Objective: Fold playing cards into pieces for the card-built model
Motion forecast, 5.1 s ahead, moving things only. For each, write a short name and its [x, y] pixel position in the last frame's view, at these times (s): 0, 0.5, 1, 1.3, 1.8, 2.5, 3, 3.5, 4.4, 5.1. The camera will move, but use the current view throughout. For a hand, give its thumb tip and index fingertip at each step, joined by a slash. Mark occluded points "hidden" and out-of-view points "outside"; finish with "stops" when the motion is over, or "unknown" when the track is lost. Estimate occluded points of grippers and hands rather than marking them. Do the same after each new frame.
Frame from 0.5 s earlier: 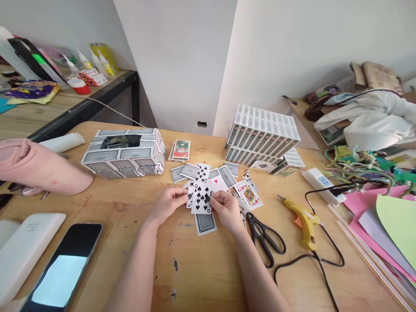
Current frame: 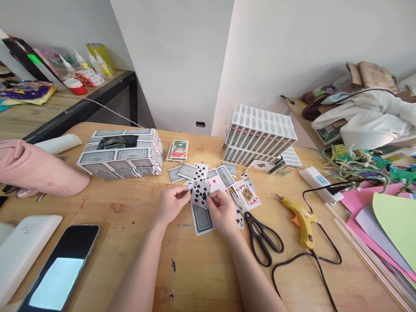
left hand: [191, 193]/[194, 193] [192, 192]/[195, 189] [189, 189]/[192, 185] [189, 189]/[190, 186] [193, 190]/[194, 181] [193, 189]/[195, 185] [191, 189]/[194, 183] [192, 191]/[192, 192] [192, 190]/[194, 187] [195, 192]/[197, 190]
right hand: [207, 198]/[210, 204] [205, 202]/[201, 204] [207, 200]/[203, 202] [204, 203]/[195, 203] [209, 198]/[206, 200] [211, 197]/[206, 198] [209, 197]/[204, 199] [209, 198]/[203, 199] [208, 199]/[204, 200] [213, 196]/[211, 197]

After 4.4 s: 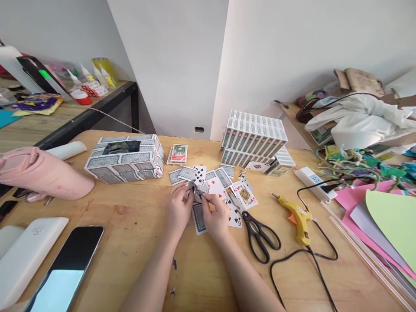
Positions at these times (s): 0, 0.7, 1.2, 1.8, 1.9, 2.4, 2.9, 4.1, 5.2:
nine of spades playing card: [197, 192] [201, 190] [201, 191] [202, 191] [202, 192] [199, 196] [198, 199] [202, 200] [199, 207]
left hand: [191, 191]/[194, 188] [194, 193]/[196, 191] [194, 193]/[197, 195] [192, 187]/[197, 191] [195, 190]/[198, 191] [197, 193]/[193, 191] [195, 191]/[188, 203] [193, 194]/[196, 186] [193, 196]/[196, 198]
right hand: [207, 199]/[203, 199] [211, 196]/[209, 197] [209, 196]/[208, 198] [210, 191]/[213, 194] [209, 192]/[212, 196] [206, 195]/[209, 198] [203, 197]/[204, 199] [209, 194]/[209, 190] [207, 199]/[209, 197]

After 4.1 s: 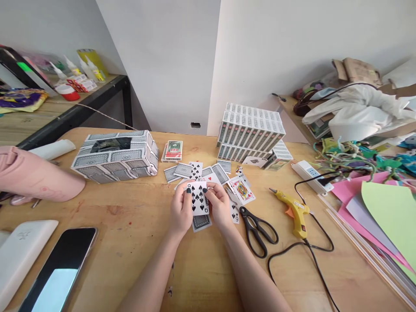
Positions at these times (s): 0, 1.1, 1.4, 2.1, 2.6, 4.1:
nine of spades playing card: [198, 198] [195, 205] [197, 208] [197, 200] stops
left hand: [189, 192]/[192, 183] [189, 194]/[191, 196] [192, 197]/[195, 199] [199, 191]/[200, 188] [192, 189]/[197, 189] [195, 192]/[195, 201]
right hand: [205, 191]/[205, 187] [203, 196]/[205, 194] [202, 191]/[202, 196] [201, 190]/[201, 196] [198, 192]/[198, 196] [198, 195]/[201, 202]

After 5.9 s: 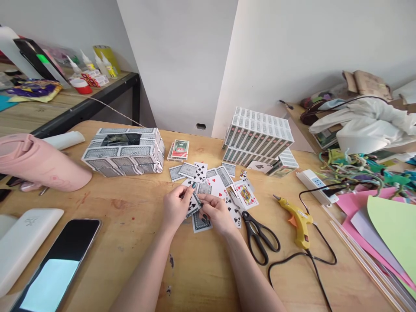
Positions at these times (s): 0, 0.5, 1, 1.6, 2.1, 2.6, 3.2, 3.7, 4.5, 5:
nine of spades playing card: [194, 204] [193, 198] [198, 197] [197, 200] [194, 198] [203, 197] [208, 195] [208, 195] [200, 193] [204, 195]
left hand: [192, 189]/[190, 198] [185, 185]/[186, 189] [192, 186]/[192, 185] [192, 188]/[194, 185] [189, 185]/[190, 182] [193, 190]/[199, 183] [201, 196]/[204, 191] [198, 196]/[205, 189] [194, 190]/[198, 183] [197, 195]/[204, 191]
right hand: [201, 209]/[192, 198] [198, 199]/[200, 195] [205, 200]/[203, 194] [205, 200]/[200, 196] [203, 195]/[198, 192] [212, 189]/[210, 191] [218, 192]/[213, 192] [218, 190]/[214, 191] [208, 191]/[207, 195] [211, 190]/[205, 191]

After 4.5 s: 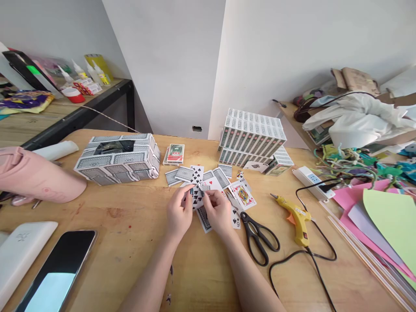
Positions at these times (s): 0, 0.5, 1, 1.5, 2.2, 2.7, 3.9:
nine of spades playing card: [197, 197] [201, 198] [199, 196] [198, 199] [204, 199] [209, 199] [195, 195]
left hand: [190, 194]/[194, 186] [194, 199]/[200, 194] [193, 197]/[197, 189] [193, 196]/[198, 192] [199, 199]/[204, 195] [201, 205]/[208, 194] [189, 190]/[194, 188]
right hand: [205, 194]/[204, 198] [207, 192]/[202, 194] [207, 197]/[200, 192] [205, 199]/[198, 196] [212, 195]/[205, 194] [216, 192]/[212, 192] [203, 194]/[202, 195]

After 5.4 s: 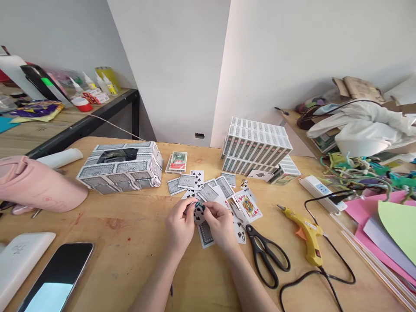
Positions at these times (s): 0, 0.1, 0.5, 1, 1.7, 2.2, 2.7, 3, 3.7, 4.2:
nine of spades playing card: [199, 211] [198, 211] [201, 208] [207, 209] [206, 208] [208, 205] [203, 214] [206, 214] [205, 210] [203, 201]
left hand: [193, 205]/[197, 202] [192, 204]/[196, 201] [196, 205]/[196, 201] [201, 210]/[208, 204] [198, 211]/[201, 196] [202, 205]/[202, 196] [199, 204]/[199, 199] [200, 206]/[203, 200] [200, 205]/[201, 198] [197, 203]/[193, 203]
right hand: [204, 210]/[199, 208] [204, 211]/[199, 208] [209, 207]/[205, 206] [218, 205]/[212, 205] [217, 204]/[212, 204] [217, 201]/[216, 201] [208, 205]/[205, 205] [210, 204]/[208, 204] [209, 205]/[209, 204] [208, 206]/[209, 198]

